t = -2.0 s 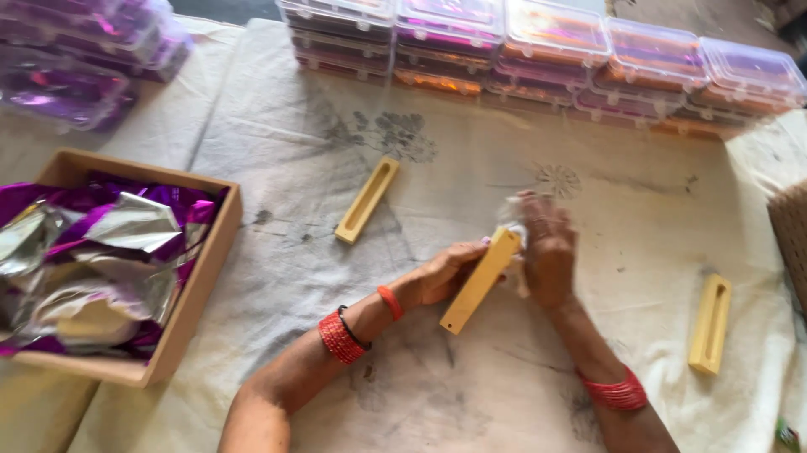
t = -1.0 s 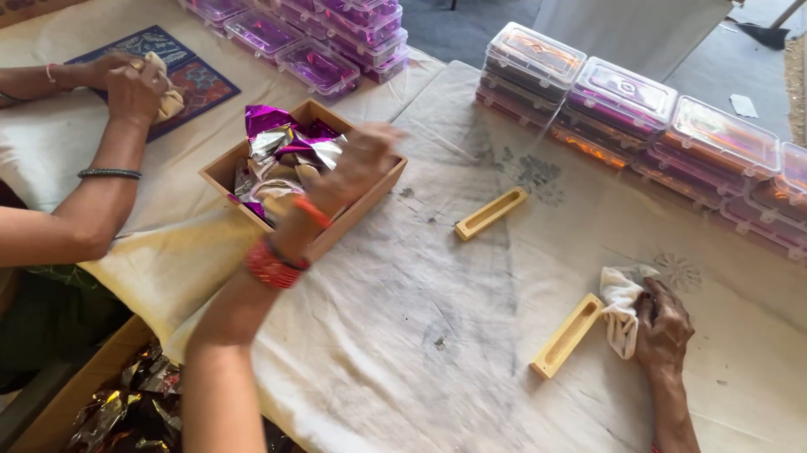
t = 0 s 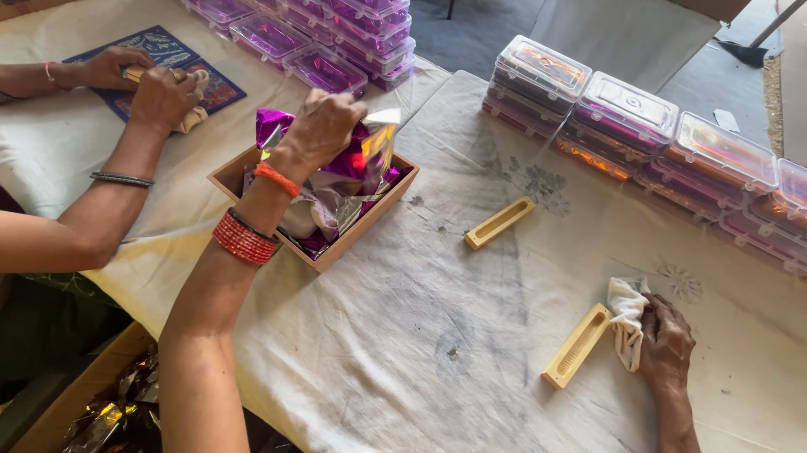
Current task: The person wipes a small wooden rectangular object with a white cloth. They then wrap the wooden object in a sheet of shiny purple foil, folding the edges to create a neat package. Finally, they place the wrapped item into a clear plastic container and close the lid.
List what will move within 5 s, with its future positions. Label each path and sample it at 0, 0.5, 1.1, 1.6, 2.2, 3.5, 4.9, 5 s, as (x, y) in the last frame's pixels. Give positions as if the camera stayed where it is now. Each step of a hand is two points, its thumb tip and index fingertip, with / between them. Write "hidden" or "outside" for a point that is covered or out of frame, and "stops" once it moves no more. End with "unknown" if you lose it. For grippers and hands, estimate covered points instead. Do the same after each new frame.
white wiping cloth: (628, 317) (625, 297) (702, 320) stops
purple and silver foil sheet: (362, 145) (473, 233) (537, 318) (566, 329) (554, 282) (563, 348) (556, 360) (551, 362)
left hand: (356, 117)/(354, 117) (511, 225)/(502, 216) (581, 306)/(576, 287) (569, 304)/(598, 289) (568, 299)/(563, 267) (585, 280)/(580, 276) (585, 335)/(614, 327) (574, 340)/(612, 329)
right hand: (650, 309)/(649, 295) (611, 313)/(621, 291) (609, 333)/(601, 307) (618, 312)/(615, 295) (585, 322)/(593, 294) (607, 328)/(613, 321) (550, 401)/(550, 352) (542, 415)/(537, 363)

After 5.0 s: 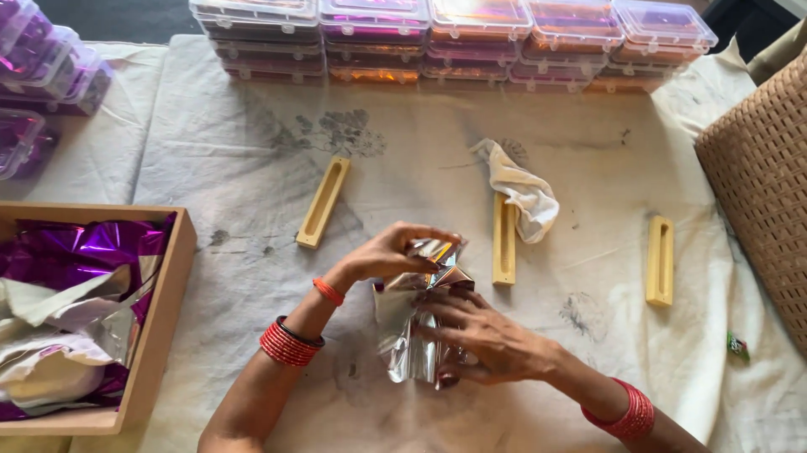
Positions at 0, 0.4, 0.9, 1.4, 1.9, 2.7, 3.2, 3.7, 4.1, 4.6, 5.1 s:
slotted wooden block: (504, 239) (504, 239) (504, 239) (504, 239) (522, 236) (454, 217) (541, 151) (458, 204) (452, 211) (441, 212) (439, 207)
white wiping cloth: (523, 193) (523, 193) (523, 193) (523, 193) (523, 193) (517, 192) (574, 185) stops
purple and silver foil sheet: (424, 315) (436, 315) (430, 286) (433, 278) (436, 282) (441, 287) (435, 271) (437, 265) (436, 266) (436, 262) (441, 282)
left hand: (436, 274)/(460, 243) (434, 275)/(460, 237) (401, 214)/(414, 183) (458, 285)/(453, 272) (454, 293)/(464, 247) (460, 297)/(467, 252) (457, 294)/(461, 252) (435, 292)/(462, 252) (423, 285)/(447, 246) (433, 293)/(451, 255) (453, 295)/(468, 248)
right hand: (441, 367)/(412, 327) (474, 246)/(469, 201) (464, 232)/(458, 211) (464, 228)/(463, 193) (493, 233)/(512, 192) (457, 221)/(447, 190) (540, 152)/(546, 131) (467, 216)/(459, 181) (465, 211)/(451, 186) (454, 213)/(442, 184) (449, 221)/(442, 188)

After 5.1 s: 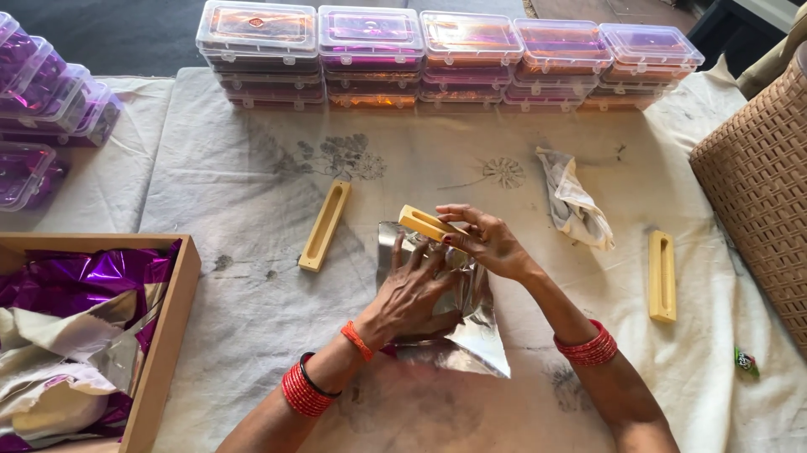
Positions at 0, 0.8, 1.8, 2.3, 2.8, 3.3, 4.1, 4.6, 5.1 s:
slotted wooden block: (436, 229) (431, 250) (431, 254) (433, 256) (430, 265) stops
slotted wooden block: (324, 225) (324, 225) (324, 225) (324, 225) (324, 225) (330, 209) (409, 276) (474, 226) (448, 257)
purple and silver foil sheet: (441, 302) (435, 289) (440, 295) (438, 292) (439, 305) (437, 328) (437, 328) (437, 313) (430, 307)
left hand: (453, 314)/(467, 267) (452, 305)/(446, 298) (460, 343)/(461, 297) (462, 343)/(460, 300) (462, 343)/(461, 300) (341, 206)/(327, 187) (409, 261)/(426, 250) (389, 277)/(404, 232) (385, 240)/(393, 233)
right hand: (447, 241)/(439, 209) (439, 259)/(430, 221) (464, 268)/(457, 242) (478, 274)/(472, 245) (477, 268)/(468, 239) (461, 248)/(454, 234) (444, 271)/(433, 242) (488, 267)/(484, 230) (471, 277)/(468, 246)

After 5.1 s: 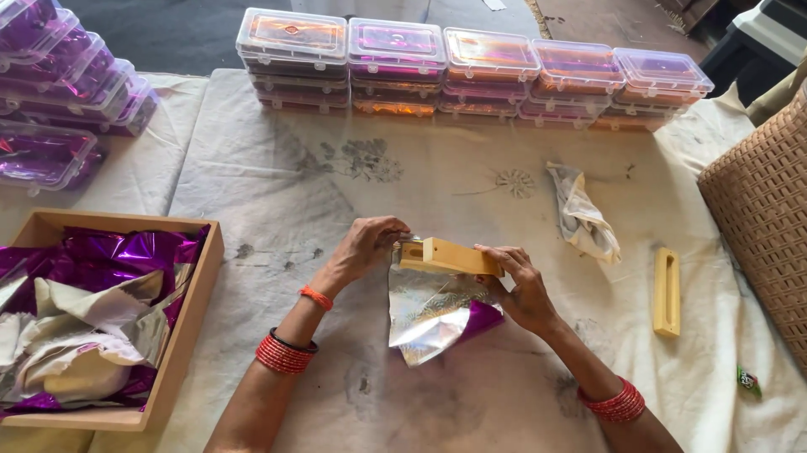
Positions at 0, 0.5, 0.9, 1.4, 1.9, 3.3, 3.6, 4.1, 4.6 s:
slotted wooden block: (460, 257) (445, 249) (443, 245) (446, 247) (451, 250) (452, 253) (451, 255) (450, 259) (448, 261)
purple and silver foil sheet: (439, 306) (441, 311) (440, 312) (447, 313) (451, 312) (447, 284) (448, 290) (447, 295) (444, 285)
left hand: (401, 238)/(408, 232) (404, 229)/(408, 219) (401, 226)/(405, 220) (401, 225)/(399, 217) (396, 235)/(407, 231) (405, 262)/(410, 237) (392, 246)/(411, 234) (401, 235)/(407, 232) (403, 241)/(402, 237)
right hand: (481, 278)/(480, 246) (477, 272)/(472, 241) (477, 267)/(472, 236) (474, 271)/(470, 235) (487, 278)/(484, 239) (495, 277)/(490, 242) (505, 279)/(491, 245) (489, 282)/(485, 250) (499, 285)/(488, 252)

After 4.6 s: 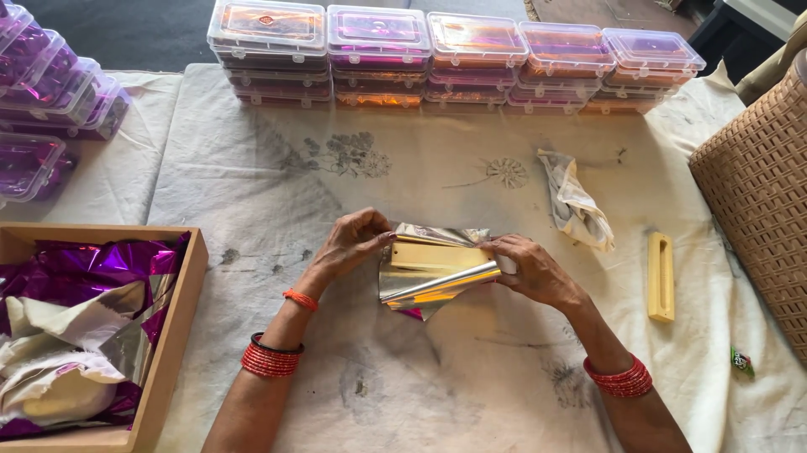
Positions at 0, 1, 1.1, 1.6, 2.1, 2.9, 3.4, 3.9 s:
slotted wooden block: hidden hidden hidden hidden (439, 272) (445, 265) (447, 264) (451, 259)
purple and silver foil sheet: (436, 279) (429, 298) (433, 304) (451, 298) (436, 318) (439, 296) (444, 287) (436, 304)
left hand: (392, 237)/(391, 233) (404, 251)/(401, 245) (406, 250)/(401, 243) (406, 246)/(402, 237) (411, 262)/(404, 240) (445, 248)/(451, 217) (427, 259)/(447, 233) (428, 260)/(447, 234)
right hand: (491, 278)/(479, 245) (476, 261)/(474, 245) (476, 262)/(475, 247) (469, 280)/(475, 253) (469, 271)/(474, 255) (478, 265)/(474, 251) (476, 266)/(473, 252) (458, 319)/(445, 304)

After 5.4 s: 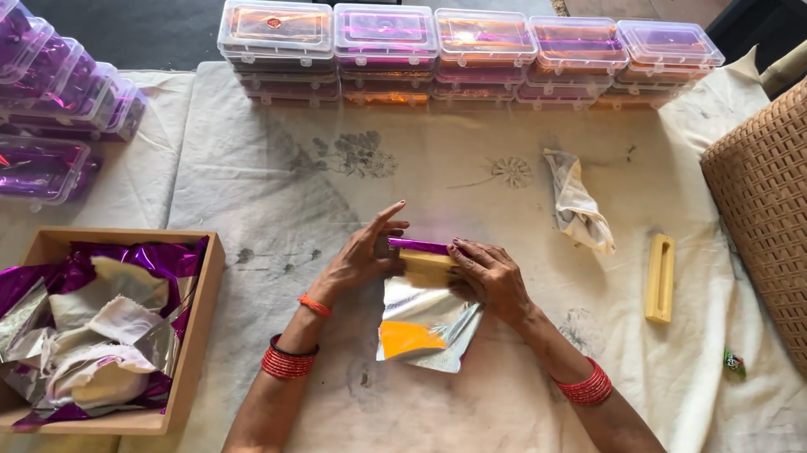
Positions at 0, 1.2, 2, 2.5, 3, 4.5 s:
slotted wooden block: (434, 268) (433, 267) (435, 267) (437, 267) (434, 270) (452, 274)
slotted wooden block: (435, 257) (434, 255) (436, 254) (439, 254) (435, 258) (453, 264)
left hand: (403, 269)/(402, 204) (400, 261)/(409, 215) (399, 264)/(410, 219) (404, 260)/(407, 236) (403, 260)/(400, 241) (433, 267)/(439, 242)
right hand: (453, 282)/(451, 247) (456, 278)/(449, 246) (452, 273)/(450, 238) (456, 273)/(455, 236) (460, 273)/(457, 252) (493, 275)/(483, 250)

